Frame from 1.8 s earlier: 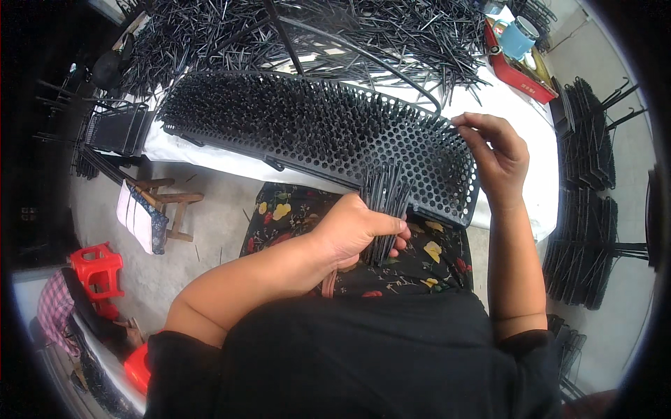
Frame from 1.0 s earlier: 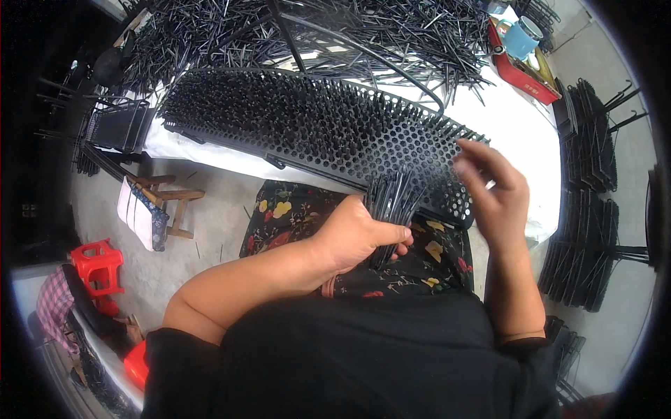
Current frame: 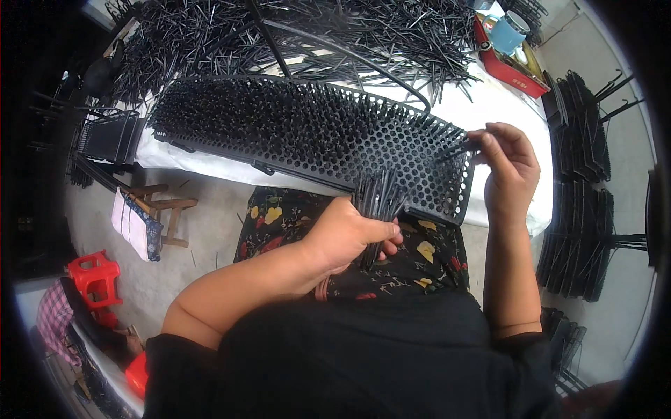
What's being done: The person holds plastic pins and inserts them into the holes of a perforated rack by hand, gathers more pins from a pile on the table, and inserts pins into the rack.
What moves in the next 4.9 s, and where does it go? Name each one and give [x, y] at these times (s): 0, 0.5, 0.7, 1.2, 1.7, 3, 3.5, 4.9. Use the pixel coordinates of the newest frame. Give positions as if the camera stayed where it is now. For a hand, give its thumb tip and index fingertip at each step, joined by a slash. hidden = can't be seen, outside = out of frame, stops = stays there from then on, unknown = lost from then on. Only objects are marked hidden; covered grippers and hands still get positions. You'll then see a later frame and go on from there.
bundle of black plastic pins: [375, 209] [376, 207] [376, 206] [377, 207] [381, 209] [368, 208] [371, 206] [362, 205]
few black plastic pins: [457, 150] [461, 134] [462, 132] [450, 132] hidden hidden hidden hidden
few black plastic pins: hidden hidden hidden hidden [408, 194] [421, 206] [478, 141] [408, 104]
left hand: [397, 229]/[396, 223] [397, 225]/[395, 221] [397, 225]/[395, 221] [396, 226]/[395, 223] [402, 231]/[400, 225] [393, 231]/[396, 224] [393, 223]/[394, 223] [385, 216]/[386, 220]
right hand: [487, 137]/[487, 126] [484, 131]/[488, 121] [482, 128]/[485, 117] [463, 125]/[463, 113] [415, 196]/[416, 168] [448, 181]/[447, 175] [495, 135]/[505, 131] [412, 103]/[423, 82]

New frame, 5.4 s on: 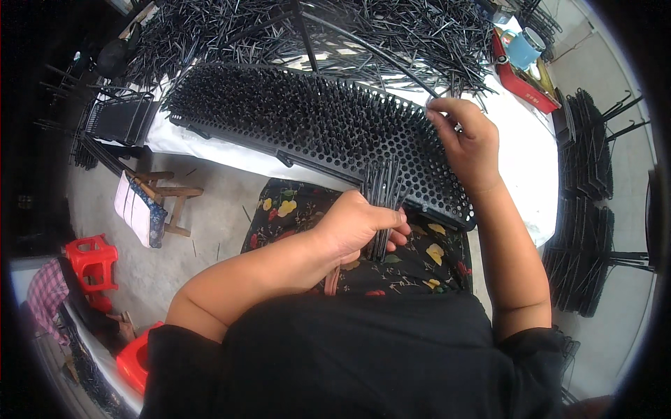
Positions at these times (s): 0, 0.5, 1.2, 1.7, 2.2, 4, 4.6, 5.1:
bundle of black plastic pins: [382, 202] [375, 201] [376, 204] [377, 203] [377, 202] [379, 204] [383, 241] [372, 199]
few black plastic pins: hidden hidden [457, 127] [462, 126] [443, 130] hidden hidden hidden
left hand: [403, 215]/[404, 219] [399, 214]/[401, 213] [398, 215]/[401, 209] [397, 215]/[401, 207] [397, 215]/[400, 207] [399, 217]/[402, 209] [390, 274]/[403, 247] [393, 217]/[391, 214]
right hand: [434, 113]/[441, 100] [417, 164]/[420, 146] [476, 120]/[489, 111] [479, 127]/[489, 120] [455, 132]/[458, 124] [455, 127]/[455, 116] [367, 245]/[364, 225] [471, 165]/[474, 150]

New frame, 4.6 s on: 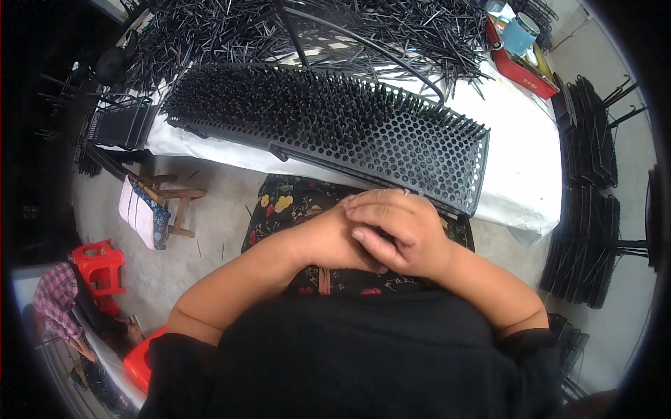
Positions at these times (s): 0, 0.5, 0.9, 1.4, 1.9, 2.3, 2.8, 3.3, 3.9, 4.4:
bundle of black plastic pins: [377, 233] [365, 190] [386, 193] [375, 191] [373, 189] [374, 191] [378, 191] [380, 193] [376, 196] [373, 193]
few black plastic pins: hidden hidden [419, 186] [423, 190] [474, 130] [471, 129] [464, 133] hidden hidden hidden
few black plastic pins: hidden hidden hidden hidden hidden hidden hidden hidden [422, 199] [490, 138]
left hand: [386, 266]/[398, 237] [387, 208]/[386, 205] [406, 221]/[406, 211] [400, 213]/[400, 203] [385, 207]/[402, 198] [387, 202]/[405, 199] [397, 210]/[403, 203] [398, 210]/[399, 208] [402, 212]/[405, 201] [381, 200]/[400, 198]
right hand: [359, 236]/[355, 215] [464, 150]/[465, 134] [415, 193]/[415, 161] [435, 180]/[434, 165] [497, 129]/[502, 120] [492, 131]/[497, 120] [481, 137]/[483, 126] [463, 121]/[460, 106] [432, 194]/[433, 173] [514, 139]/[520, 128]

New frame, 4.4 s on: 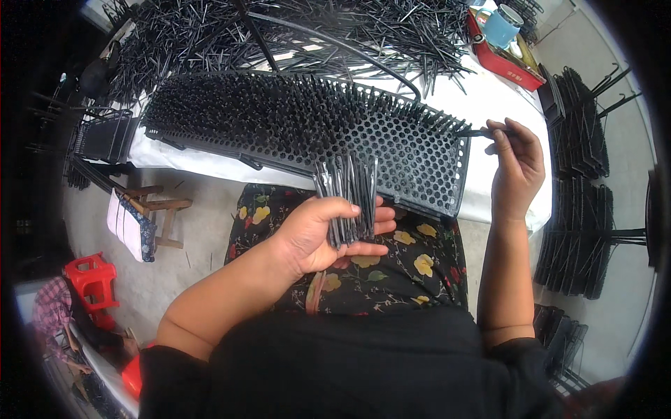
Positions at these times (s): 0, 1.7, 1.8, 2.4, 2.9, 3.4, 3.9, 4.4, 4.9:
few black plastic pins: hidden hidden hidden [389, 186] [402, 96] [386, 102] hidden hidden hidden
few black plastic pins: hidden hidden hidden hidden hidden hidden [367, 176] [428, 117] [396, 105]
left hand: [358, 205]/[379, 201] [369, 216]/[375, 209] [367, 213]/[377, 206] [378, 222]/[380, 213] [360, 207]/[362, 207] [360, 208]/[364, 207] [363, 215]/[364, 205] [362, 208]/[366, 209] [355, 209]/[369, 198]
right hand: [500, 133]/[506, 121] [487, 139]/[498, 128] [497, 132]/[508, 123] [394, 192]/[394, 165] [413, 90]/[422, 77] [394, 100]/[399, 92] [368, 187]/[369, 161] [447, 113]/[453, 101] [411, 113]/[405, 96]

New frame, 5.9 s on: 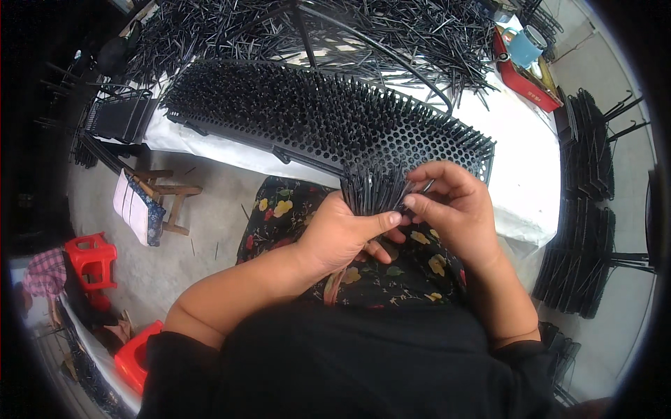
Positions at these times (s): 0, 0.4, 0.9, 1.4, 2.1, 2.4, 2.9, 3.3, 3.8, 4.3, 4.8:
bundle of black plastic pins: [373, 199] [373, 195] [373, 196] [385, 200] [378, 197] [378, 197] [382, 198] [390, 201] [384, 201] [390, 208] [390, 202]
few black plastic pins: [414, 196] [467, 141] hidden hidden hidden hidden hidden hidden hidden hidden hidden
few black plastic pins: hidden hidden hidden [422, 199] [479, 149] [471, 138] hidden hidden hidden hidden hidden
few black plastic pins: hidden hidden hidden hidden hidden hidden hidden hidden [500, 157] [479, 153] [486, 151]
left hand: [399, 211]/[403, 204] [390, 209]/[402, 204] [389, 210]/[401, 203] [406, 222]/[412, 207] [388, 207]/[405, 205] [392, 209]/[404, 204] [399, 212]/[403, 212] [406, 223]/[409, 214] [395, 212]/[401, 210] [403, 224]/[408, 221] [403, 222]/[409, 218]
right hand: [409, 201]/[411, 179] [486, 142]/[495, 132] [458, 130]/[455, 117] [426, 199]/[431, 175] [502, 153]/[508, 141] [490, 142]/[492, 131] [477, 144]/[474, 128] [436, 194]/[437, 172] [522, 160]/[538, 149] [497, 160]/[501, 152] [497, 161]/[500, 153]

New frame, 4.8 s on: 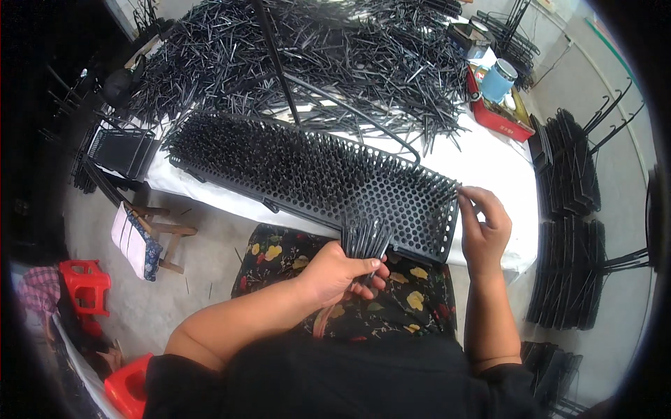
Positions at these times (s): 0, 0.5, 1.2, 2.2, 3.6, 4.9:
bundle of black plastic pins: [366, 246] [362, 246] [366, 245] [349, 236] [351, 245] [353, 241]
few black plastic pins: [451, 193] [473, 200] [450, 196] hidden hidden hidden
left hand: [378, 263]/[383, 259] [376, 260]/[381, 255] [379, 262]/[385, 259] [365, 253]/[368, 255] [373, 258]/[381, 251] [367, 256]/[372, 257]
right hand: [462, 200]/[465, 192] [476, 201]/[495, 184] [463, 194]/[464, 189] [418, 177]/[417, 169] [383, 239]/[381, 223] [416, 202]/[419, 185]

